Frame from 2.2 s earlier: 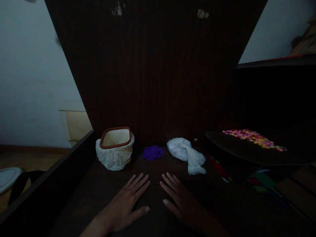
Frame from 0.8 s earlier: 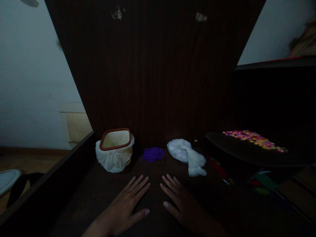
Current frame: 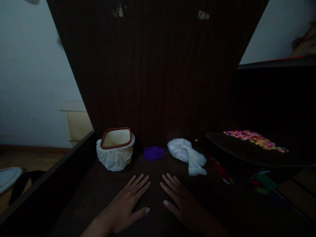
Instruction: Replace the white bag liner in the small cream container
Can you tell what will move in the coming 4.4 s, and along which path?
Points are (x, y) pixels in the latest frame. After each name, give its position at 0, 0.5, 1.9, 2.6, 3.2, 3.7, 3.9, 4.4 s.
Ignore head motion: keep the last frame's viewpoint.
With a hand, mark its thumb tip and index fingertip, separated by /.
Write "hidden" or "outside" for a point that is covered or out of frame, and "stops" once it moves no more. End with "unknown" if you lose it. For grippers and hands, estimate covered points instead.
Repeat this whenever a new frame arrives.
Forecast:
small cream container: (117, 149) (117, 149) (117, 149) (117, 149) (117, 149) (117, 152) (122, 161) (137, 195)
brown plastic rim: (117, 138) (117, 138) (117, 138) (117, 138) (117, 138) (117, 142) (121, 150) (136, 184)
thin white bag liner: (115, 155) (115, 155) (115, 155) (115, 155) (115, 155) (113, 158) (120, 170) (138, 215)
left hand: (147, 212)/(153, 184) (147, 210)/(153, 183) (147, 211)/(153, 184) (147, 211)/(153, 184) (148, 212)/(153, 185) (120, 176)/(120, 166) (117, 171)/(100, 162) (129, 229)/(116, 157)
right hand: (164, 202)/(158, 184) (165, 203)/(158, 184) (165, 202)/(158, 184) (165, 203)/(159, 185) (123, 155)/(119, 145) (123, 151)/(121, 150) (129, 161)/(125, 161) (149, 208)/(146, 209)

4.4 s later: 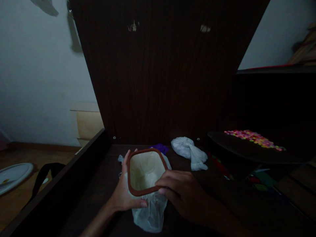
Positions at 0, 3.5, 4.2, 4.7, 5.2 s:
small cream container: (147, 182) hidden hidden (174, 194) (174, 198)
brown plastic rim: (147, 172) (134, 153) (121, 176) (121, 175) (117, 177)
thin white bag liner: (148, 200) hidden hidden (170, 207) (164, 207)
right hand: (159, 189)/(156, 191) (133, 168)/(136, 153) (133, 191)/(123, 170) (203, 207)/(170, 164) (182, 223)/(169, 185)

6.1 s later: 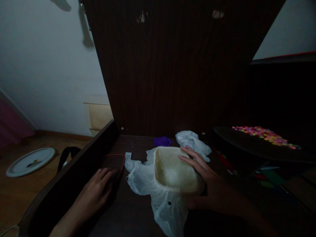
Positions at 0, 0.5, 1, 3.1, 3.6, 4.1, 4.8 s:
thin white bag liner: (163, 188) (169, 190) (170, 190) (155, 163) (163, 149) (165, 158) (168, 146)
left hand: (111, 182)/(118, 172) (143, 181)/(150, 168) (137, 177)/(141, 173) unknown
right hand: (186, 209)/(176, 157) (187, 192)/(181, 170) (200, 179)/(195, 167) (218, 140)/(213, 139) (191, 129)/(192, 134) (193, 136)/(190, 135) (173, 118)/(166, 126)

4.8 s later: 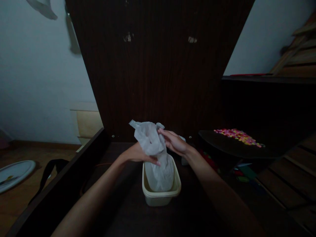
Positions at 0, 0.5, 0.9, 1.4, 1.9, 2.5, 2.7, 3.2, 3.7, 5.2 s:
thin white bag liner: (156, 153) (136, 128) (145, 134) (154, 136) (149, 134) (132, 140) (131, 146) (134, 146) (127, 142) (124, 145)
knotted white plastic bag: (182, 146) (182, 146) (182, 146) (182, 146) (182, 146) (182, 146) (179, 144) (178, 145) (185, 145) (162, 180)
right hand: (159, 128)/(154, 135) (153, 135)/(153, 120) (149, 130)/(147, 126) (152, 130)/(151, 130) (147, 126)/(142, 132) (170, 133)/(167, 135) (177, 141)/(176, 140) (178, 145)/(175, 141) (186, 138)/(185, 134) (167, 145)/(162, 140)

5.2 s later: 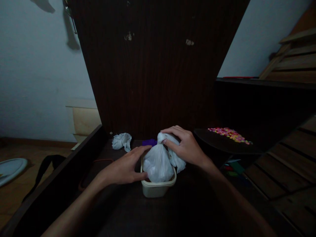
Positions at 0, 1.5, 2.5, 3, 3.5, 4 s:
knotted white plastic bag: (161, 159) (161, 156) (155, 154) (152, 153) (153, 153) (154, 155)
left hand: (148, 176)/(153, 148) (156, 147)/(153, 138) (152, 146)/(149, 139) (153, 147)/(150, 138) (150, 145)/(149, 139) (152, 146)/(152, 142)
right hand: (165, 140)/(160, 135) (161, 151)/(158, 151) (162, 154)/(161, 154) (160, 153)/(162, 156) (158, 153)/(160, 156) (161, 153)/(161, 158)

